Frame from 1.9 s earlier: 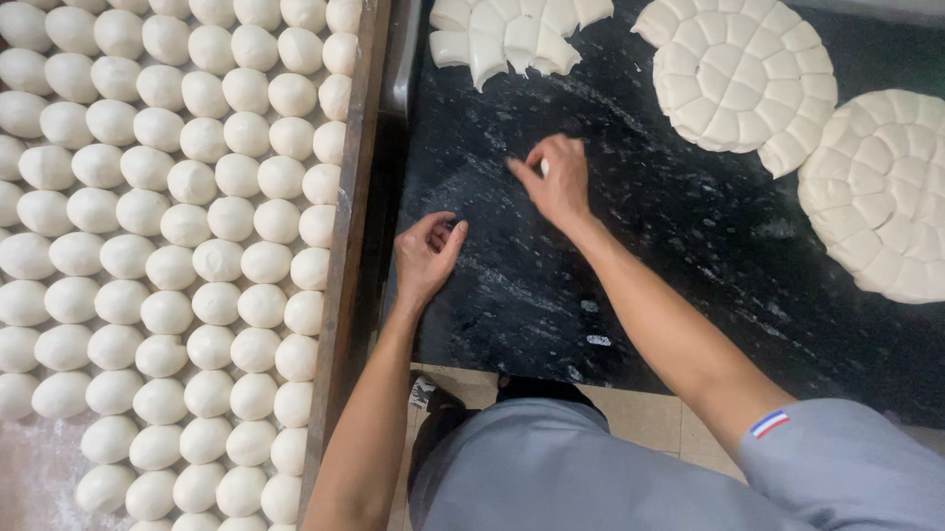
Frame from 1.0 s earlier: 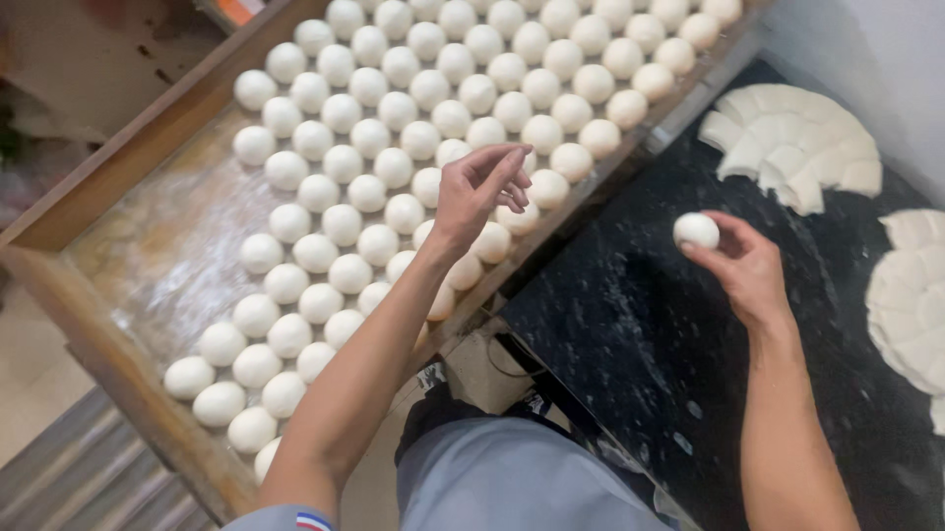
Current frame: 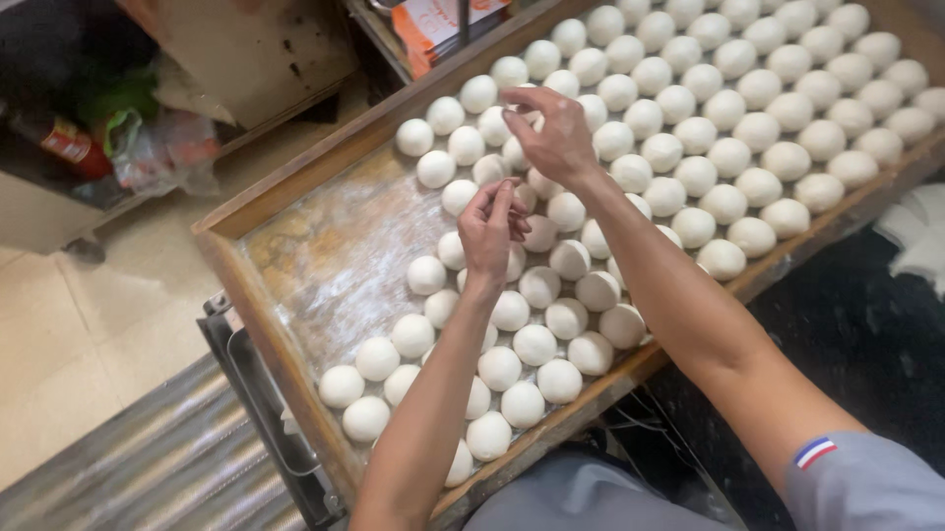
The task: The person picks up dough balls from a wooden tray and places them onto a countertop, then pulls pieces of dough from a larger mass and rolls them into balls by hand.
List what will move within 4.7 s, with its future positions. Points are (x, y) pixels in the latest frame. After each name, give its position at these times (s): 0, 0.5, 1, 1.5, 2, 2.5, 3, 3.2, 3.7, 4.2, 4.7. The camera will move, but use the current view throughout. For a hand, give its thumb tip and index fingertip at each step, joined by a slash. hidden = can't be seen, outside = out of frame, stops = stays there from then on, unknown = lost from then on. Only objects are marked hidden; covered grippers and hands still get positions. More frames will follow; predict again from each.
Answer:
white dough ball: hidden outside outside outside outside (937, 447) outside outside (900, 408) (907, 418) outside
left hand: (505, 185)/(519, 181) (902, 326)/(899, 318) (845, 345)/(827, 334) (847, 345)/(831, 334) (850, 345)/(832, 337) (854, 350)/(837, 342) (850, 345)/(834, 336) (847, 346)/(831, 336) (851, 349)/(832, 335) (840, 343)/(826, 326) (876, 296)/(867, 281)
right hand: (508, 116)/(504, 94) outside outside outside outside outside outside (864, 404)/(879, 416) (886, 389)/(900, 398) (899, 403)/(912, 407) (931, 418)/outside

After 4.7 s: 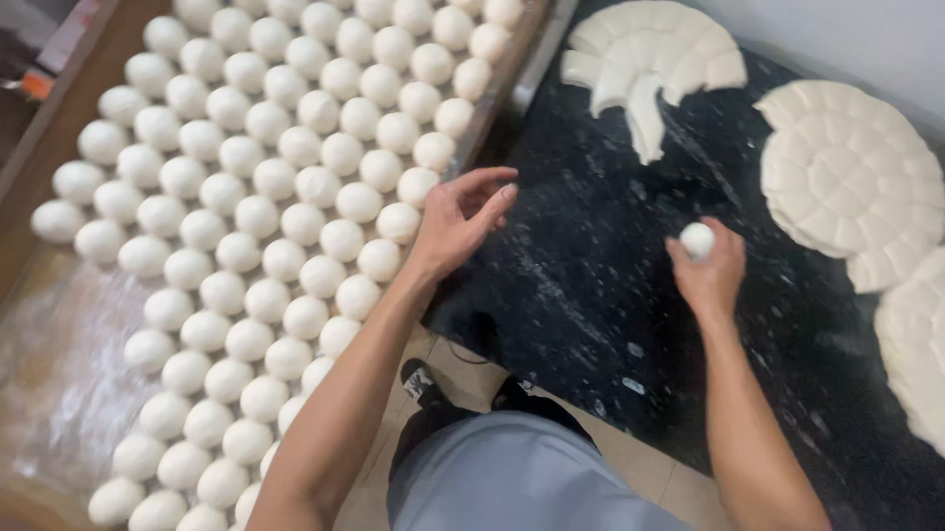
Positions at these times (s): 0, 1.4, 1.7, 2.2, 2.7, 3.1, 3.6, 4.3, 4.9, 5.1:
white dough ball: (697, 239) (126, 307) stops
white dough ball: (645, 128) (645, 128) (640, 124) (648, 165) (639, 235) (633, 272) (631, 279) (661, 200) (666, 221) (677, 235)
left hand: (511, 193)/(515, 178) (334, 217)/(343, 201) (543, 208)/(541, 182) (544, 221)/(535, 204) (548, 224)/(538, 208) (548, 225)/(538, 206) (548, 228)/(541, 209) (551, 226)/(540, 208) (542, 214)/(535, 202) (522, 199)/(519, 183)
right hand: (672, 243)/(705, 223) (471, 118)/(473, 101) (638, 129)/(656, 115) (650, 172)/(653, 150) (646, 212)/(669, 211) (614, 271)/(633, 264) (609, 273)/(627, 267) (633, 186)/(648, 192) (646, 211)/(659, 212) (661, 250)/(683, 218)

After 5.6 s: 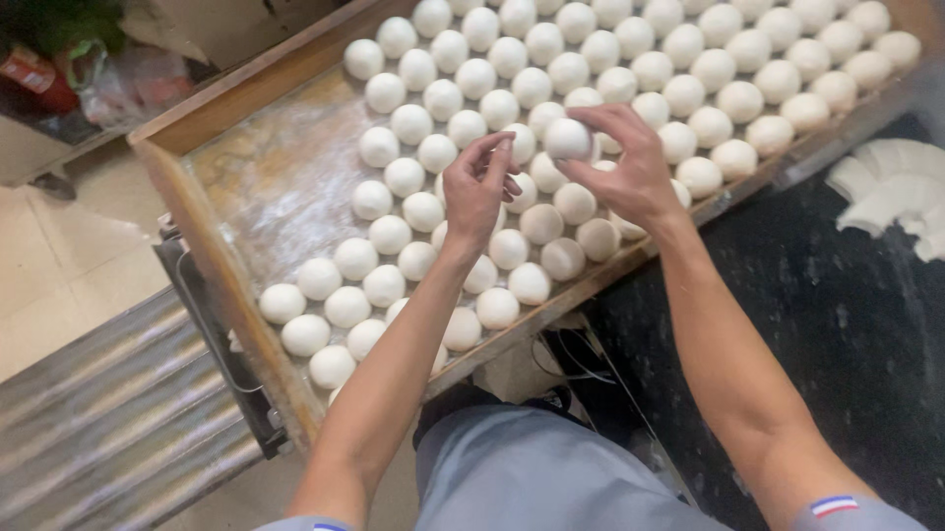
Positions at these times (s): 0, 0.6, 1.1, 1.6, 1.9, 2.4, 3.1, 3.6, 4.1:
white dough ball: (567, 139) (362, 109) stops
white dough ball: hidden hidden outside outside outside (916, 392) (905, 369) (905, 363) (911, 363)
left hand: (507, 144)/(515, 135) (407, 160)/(405, 143) (782, 233)/(791, 232) (826, 304)/(810, 289) (828, 307)/(813, 293) (800, 303)/(790, 290) (761, 304)/(756, 284) (767, 306)/(761, 286) (769, 306)/(763, 285)
right hand: (565, 165)/(573, 115) (405, 109)/(401, 32) (868, 197)/(881, 184) outside outside (881, 379)/(895, 374) (874, 332)/(886, 348) (879, 331)/(887, 347) (888, 334)/(902, 347)

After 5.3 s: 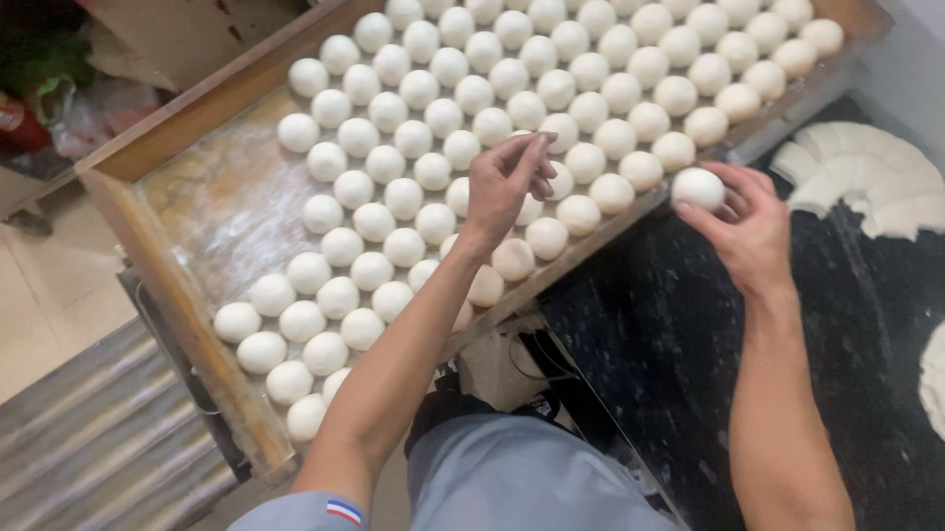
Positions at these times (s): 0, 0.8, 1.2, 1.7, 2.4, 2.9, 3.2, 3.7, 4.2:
white dough ball: (697, 190) (273, 83) stops
white dough ball: (814, 196) (814, 196) (814, 196) (798, 178) (783, 287) (770, 320) (787, 352) (768, 351) (763, 351)
left hand: (541, 143)/(557, 139) (326, 149)/(342, 140) (585, 142)/(602, 142) (697, 267)/(689, 258) (700, 270)/(689, 261) stops
right hand: (681, 210)/(702, 172) (296, 79)/(280, 54) (678, 94)/(683, 81) (782, 180)/(798, 168) (771, 301)/(789, 286) (767, 302)/(776, 304) (778, 331)/(796, 342) (754, 337)/(773, 338) (751, 336)/(772, 338)

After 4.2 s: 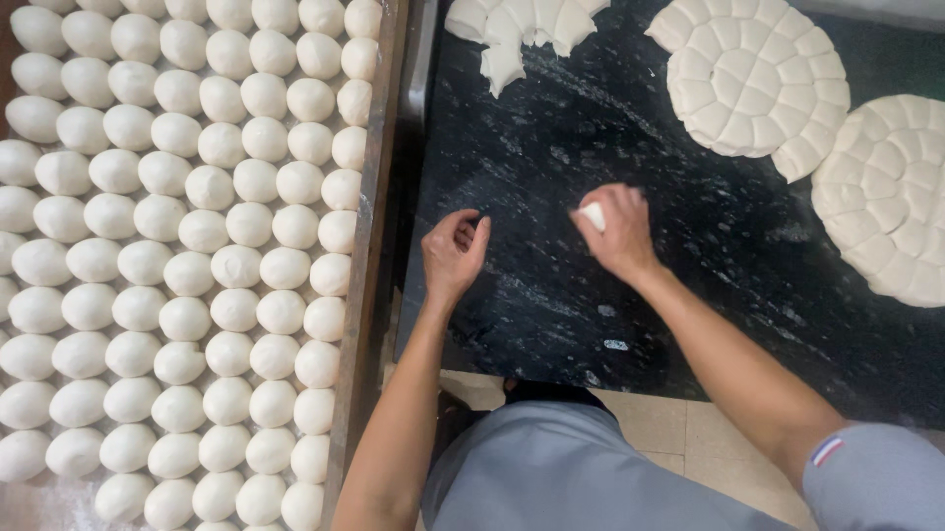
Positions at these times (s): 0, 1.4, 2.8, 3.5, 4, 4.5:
white dough ball: (594, 217) (619, 170) (41, 500) stops
white dough ball: (502, 65) (502, 65) (502, 65) (487, 64) (573, 164) (552, 190)
left hand: (486, 219)/(475, 212) (435, 209)/(430, 185) (220, 300)/(243, 276) (462, 219)/(450, 214) (470, 229)/(455, 219) (471, 229)/(455, 220)
right hand: (574, 217)/(588, 205) (602, 184)/(622, 151) (308, 157)/(301, 139) (475, 60)/(502, 57) (581, 184)/(590, 166) (537, 178)/(540, 177)

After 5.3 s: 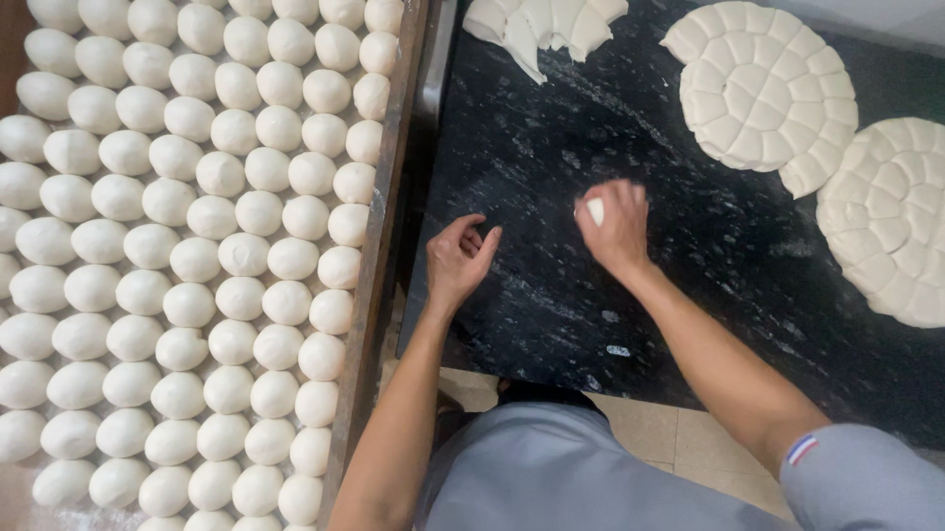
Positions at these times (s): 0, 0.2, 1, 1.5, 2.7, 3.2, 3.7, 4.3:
white dough ball: (595, 211) (570, 166) (602, 195) (599, 176) outside outside hidden hidden
white dough ball: hidden hidden outside outside outside outside outside (706, 73)
left hand: (498, 229)/(483, 216) (497, 231)/(481, 219) (494, 229)/(478, 217) (465, 222)/(457, 200) (105, 416)/(126, 389) (491, 191)/(500, 186) (548, 183)/(529, 179) (554, 187)/(532, 181)
right hand: (578, 206)/(589, 198) (538, 159)/(558, 161) (587, 194)/(597, 185) (590, 195)/(603, 159) (62, 355)/(6, 327) (545, 59)/(544, 49) outside (688, 71)/(723, 47)

